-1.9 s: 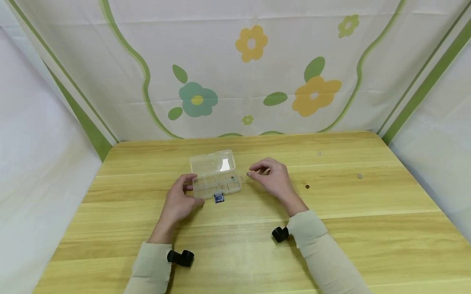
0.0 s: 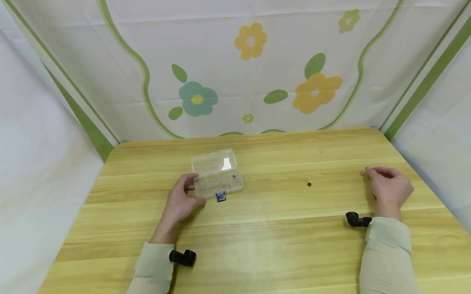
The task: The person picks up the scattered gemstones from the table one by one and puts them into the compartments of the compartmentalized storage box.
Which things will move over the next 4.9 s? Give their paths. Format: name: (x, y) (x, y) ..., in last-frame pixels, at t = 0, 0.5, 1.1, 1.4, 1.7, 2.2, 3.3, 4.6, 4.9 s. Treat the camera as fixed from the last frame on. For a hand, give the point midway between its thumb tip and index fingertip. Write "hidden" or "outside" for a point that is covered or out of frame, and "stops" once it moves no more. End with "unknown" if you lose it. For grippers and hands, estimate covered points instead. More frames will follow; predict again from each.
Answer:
round gray gemstone: (362, 172) (362, 172) (360, 174) (360, 173) (361, 173) (358, 167) (308, 158) (268, 170) (264, 171)
right hand: (371, 169) (367, 171) (366, 173) (367, 173) (367, 172) (362, 166) (311, 156) (270, 170) (265, 171)

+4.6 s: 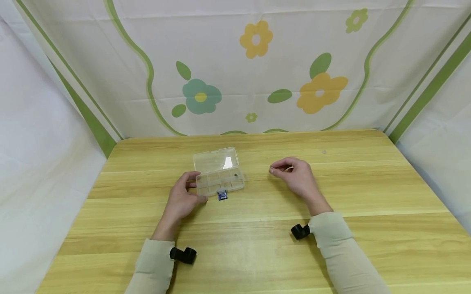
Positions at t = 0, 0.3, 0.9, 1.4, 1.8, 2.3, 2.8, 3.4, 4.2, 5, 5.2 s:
round gray gemstone: (270, 170) (266, 171) (252, 172) (244, 177) (236, 177) (224, 179) (219, 183) (217, 186) stops
right hand: (272, 170) (267, 171) (253, 172) (244, 177) (236, 178) (223, 179) (218, 184) (216, 187) (216, 188) (227, 179) (234, 174)

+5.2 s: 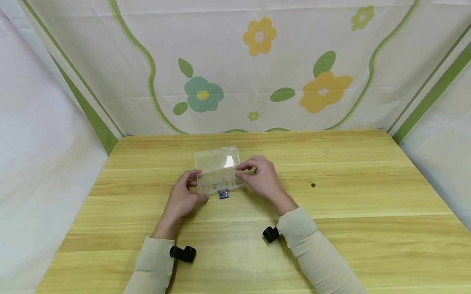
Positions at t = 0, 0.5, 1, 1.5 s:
right hand: (236, 173) (251, 165) (268, 158) (283, 154)

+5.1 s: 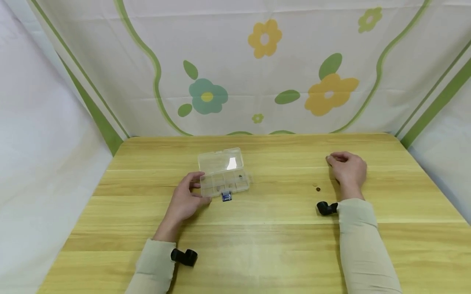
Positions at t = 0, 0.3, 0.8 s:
clear whitish gemstone: (327, 158) (327, 157) (316, 152)
right hand: (332, 156) (333, 155) (321, 150)

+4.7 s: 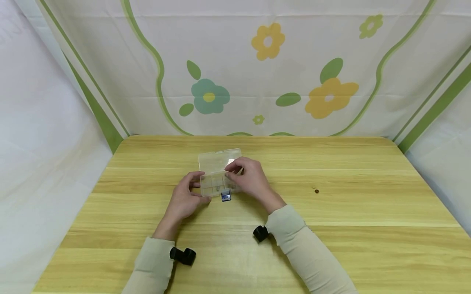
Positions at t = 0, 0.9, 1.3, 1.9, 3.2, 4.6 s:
right hand: (226, 173) (248, 172) (255, 173) (273, 173) (317, 178) (313, 185)

